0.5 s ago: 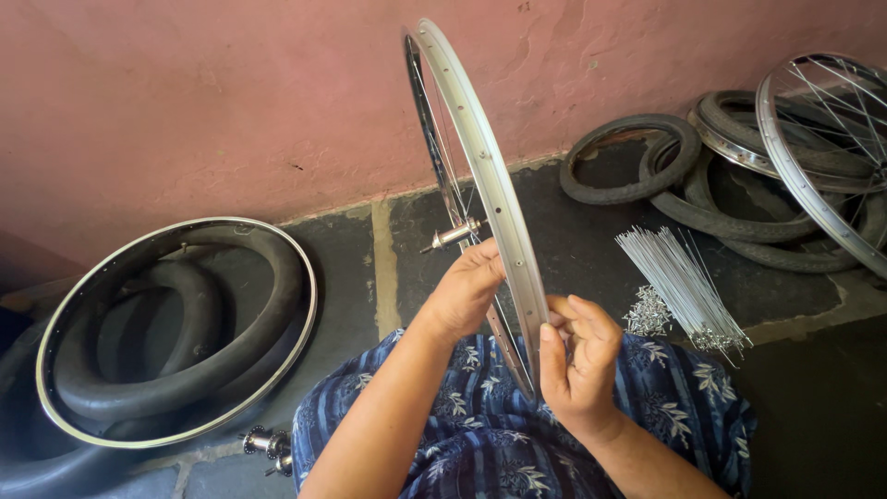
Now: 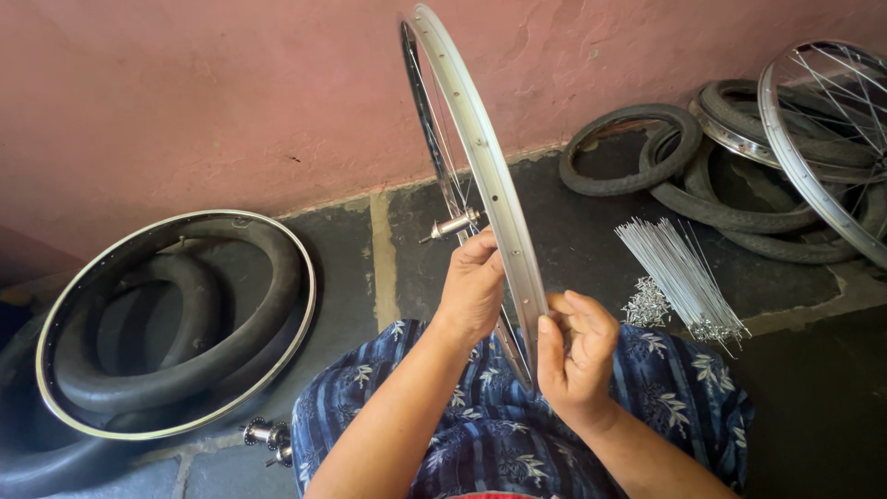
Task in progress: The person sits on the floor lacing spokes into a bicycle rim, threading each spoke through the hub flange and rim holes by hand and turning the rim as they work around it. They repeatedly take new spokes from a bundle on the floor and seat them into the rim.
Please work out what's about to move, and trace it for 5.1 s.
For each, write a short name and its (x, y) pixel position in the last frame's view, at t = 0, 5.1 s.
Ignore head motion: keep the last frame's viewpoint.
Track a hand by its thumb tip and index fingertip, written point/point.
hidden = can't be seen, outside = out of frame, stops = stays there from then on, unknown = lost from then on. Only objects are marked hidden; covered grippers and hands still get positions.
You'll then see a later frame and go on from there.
partly laced bicycle wheel with hub: (473, 208) (455, 189)
left hand: (508, 249)/(516, 243) (450, 105)/(426, 83)
right hand: (543, 326)/(572, 297) (431, 374)/(443, 377)

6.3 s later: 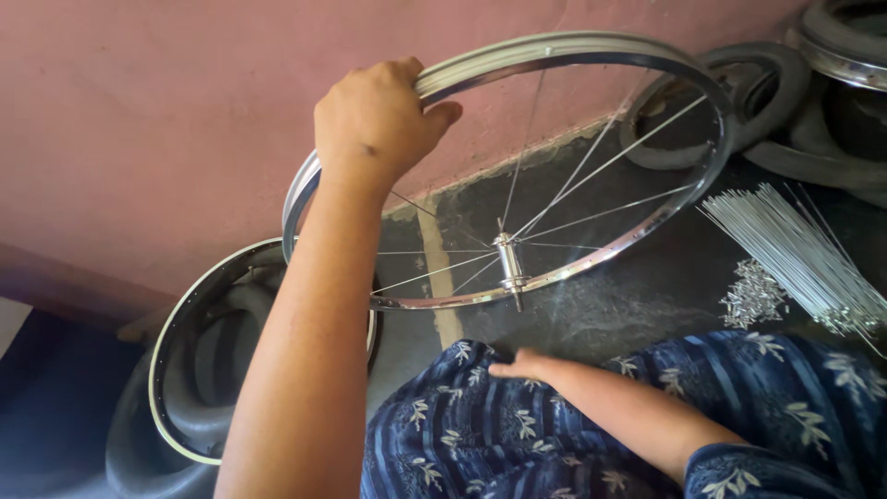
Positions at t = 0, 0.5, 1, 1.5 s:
left hand: (456, 111)/(418, 94) (470, 124)/(435, 105) (449, 114)/(412, 102) (441, 100)/(399, 79)
right hand: (478, 374)/(503, 376) (463, 353)/(470, 369) (460, 372)/(467, 359) (504, 360)/(523, 357)

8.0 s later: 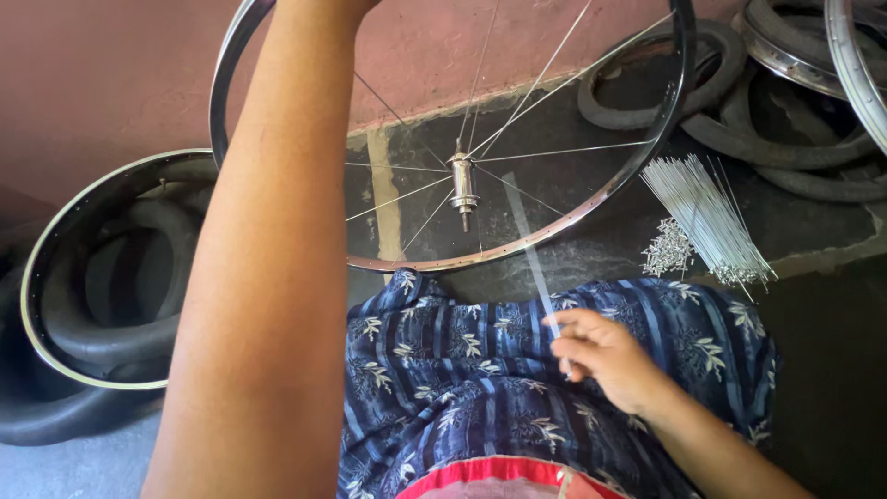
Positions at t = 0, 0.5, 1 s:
single metal spoke: (536, 272) (501, 262) (497, 236)
right hand: (558, 342)/(546, 322) (526, 333)/(517, 314) (511, 278)/(511, 258)

